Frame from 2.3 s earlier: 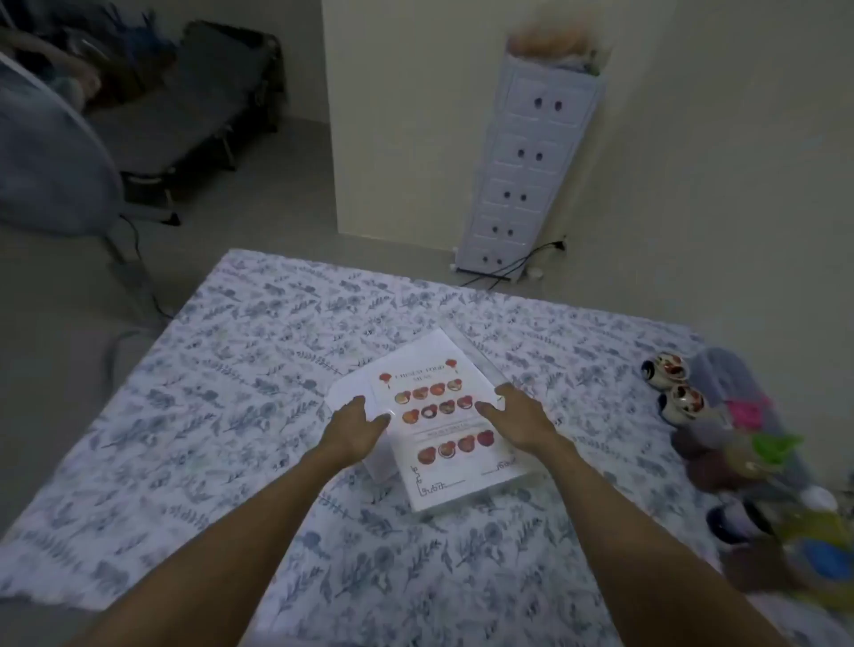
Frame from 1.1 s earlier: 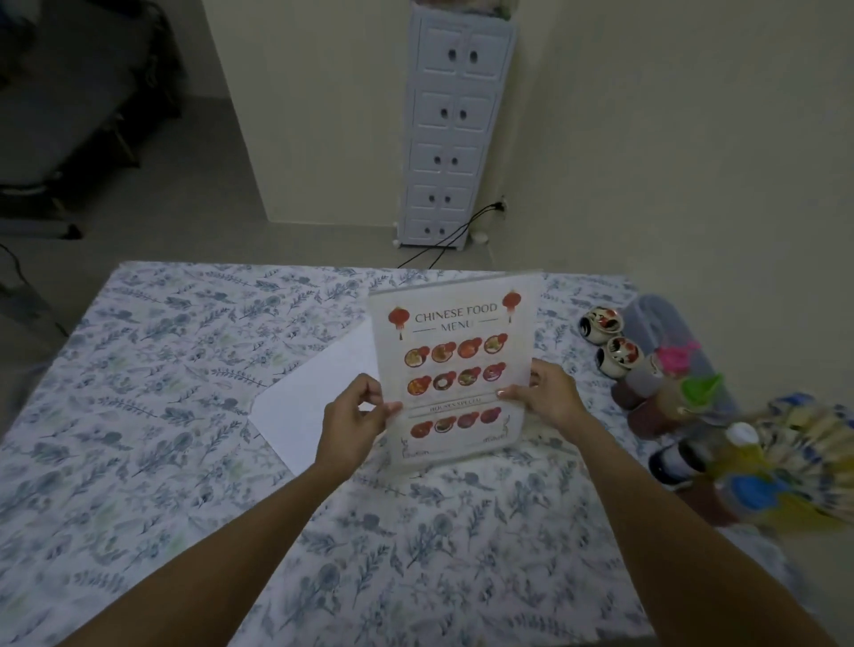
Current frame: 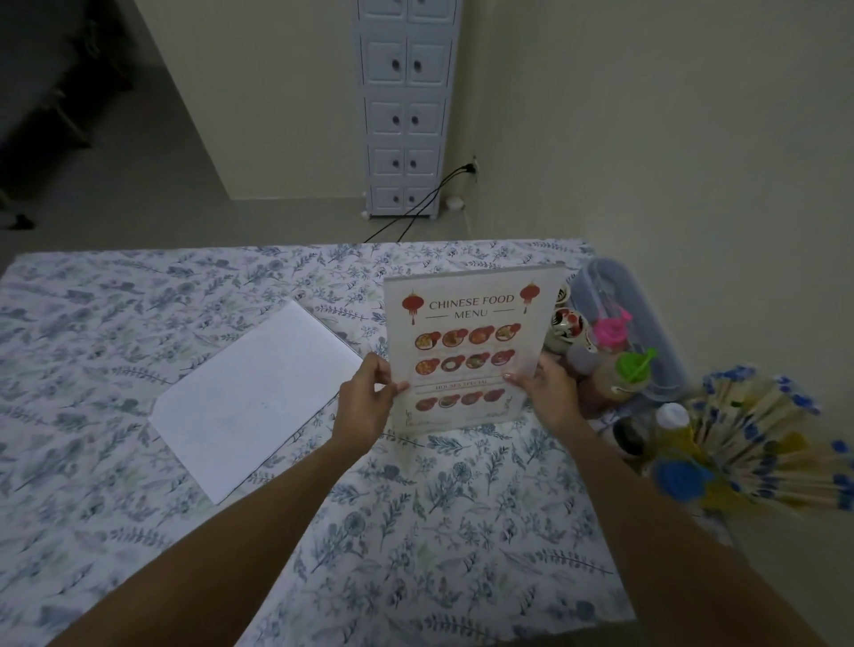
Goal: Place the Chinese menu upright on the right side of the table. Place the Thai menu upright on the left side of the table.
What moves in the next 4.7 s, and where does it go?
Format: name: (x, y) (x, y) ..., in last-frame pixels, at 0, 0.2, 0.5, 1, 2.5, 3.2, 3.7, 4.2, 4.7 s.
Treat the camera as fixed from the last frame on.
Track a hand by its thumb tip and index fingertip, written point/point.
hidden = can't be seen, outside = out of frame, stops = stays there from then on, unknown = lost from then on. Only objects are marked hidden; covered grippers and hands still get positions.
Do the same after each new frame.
Thai food menu stand: (256, 398) (256, 398) (256, 398) (256, 398) (259, 397) (217, 352) (174, 371) (163, 375) (139, 380)
left hand: (403, 380)/(388, 380) (398, 387)/(395, 370) (372, 400)/(362, 346) (227, 422)/(244, 357) (116, 375)/(123, 392) (49, 379)/(52, 378) (14, 400)/(15, 396) (6, 406)/(19, 409) (4, 418)/(17, 388)
right hand: (506, 378)/(515, 364) (503, 382)/(528, 368) (483, 413)/(534, 384) (313, 448)/(370, 420) (219, 404)/(249, 391) (221, 357)/(219, 376) (188, 379)/(186, 396) (185, 383)/(198, 399) (170, 401)/(206, 391)

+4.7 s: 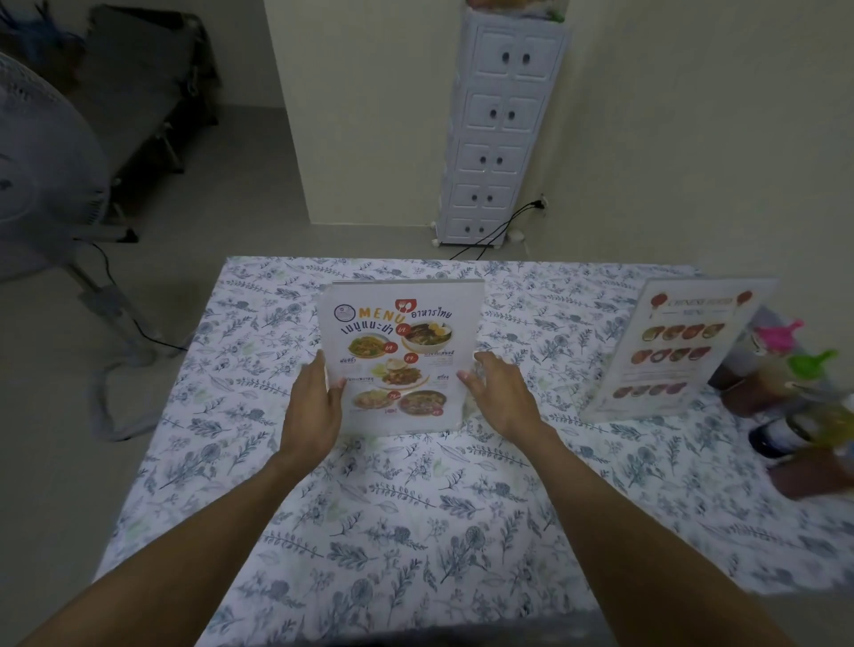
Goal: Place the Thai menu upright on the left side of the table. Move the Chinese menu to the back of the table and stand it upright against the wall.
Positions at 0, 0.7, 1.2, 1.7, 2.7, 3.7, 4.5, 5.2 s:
Chinese food menu stand: (674, 350) (674, 350) (674, 350) (664, 349) (690, 217) (675, 243) stops
left hand: (347, 374)/(334, 355) (598, 423)/(562, 378) (645, 398)/(602, 355) (626, 360)/(619, 358) (660, 221)/(670, 217) (659, 259)/(634, 240) (612, 371)/(563, 321) (409, 435)/(356, 393)
right hand: (461, 370)/(471, 367) (669, 428)/(675, 385) (728, 398)/(741, 367) (709, 362)/(709, 360) (731, 231)/(735, 236) (720, 261)/(734, 254) (694, 363)/(714, 322) (478, 412)/(500, 358)

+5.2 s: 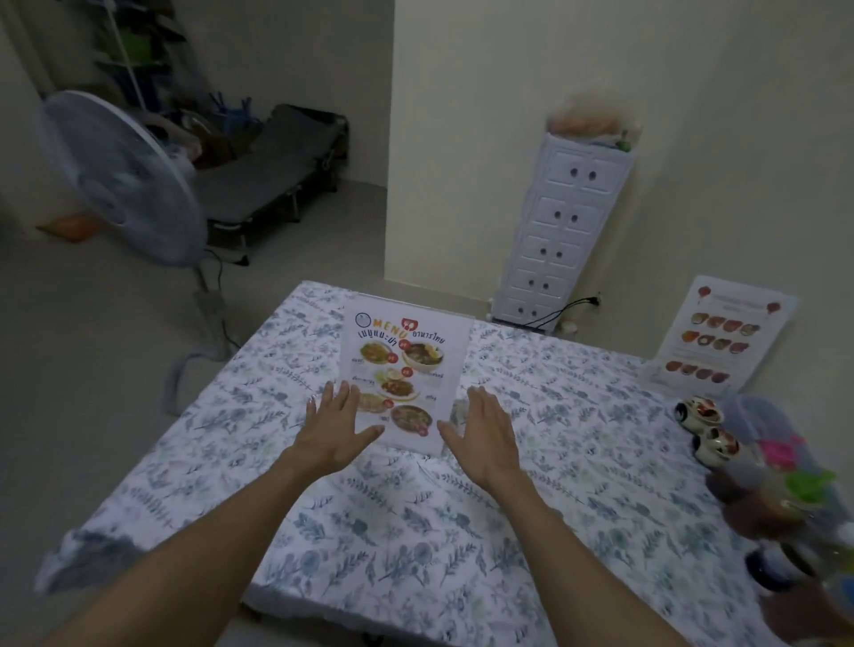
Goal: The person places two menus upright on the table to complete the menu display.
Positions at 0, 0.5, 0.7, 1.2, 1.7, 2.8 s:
Thai food menu stand: (400, 375) (402, 372) (402, 372) (357, 297) (324, 248) (331, 252)
left hand: (381, 422)/(353, 382) (368, 379)/(340, 361) (361, 383)/(346, 373) (317, 307)/(305, 315) (288, 260)/(284, 259) (295, 264)/(288, 254)
right hand: (441, 418)/(476, 385) (431, 392)/(445, 384) (438, 394)/(444, 386) (392, 312)/(394, 308) (351, 263)/(357, 259) (344, 277)/(369, 271)

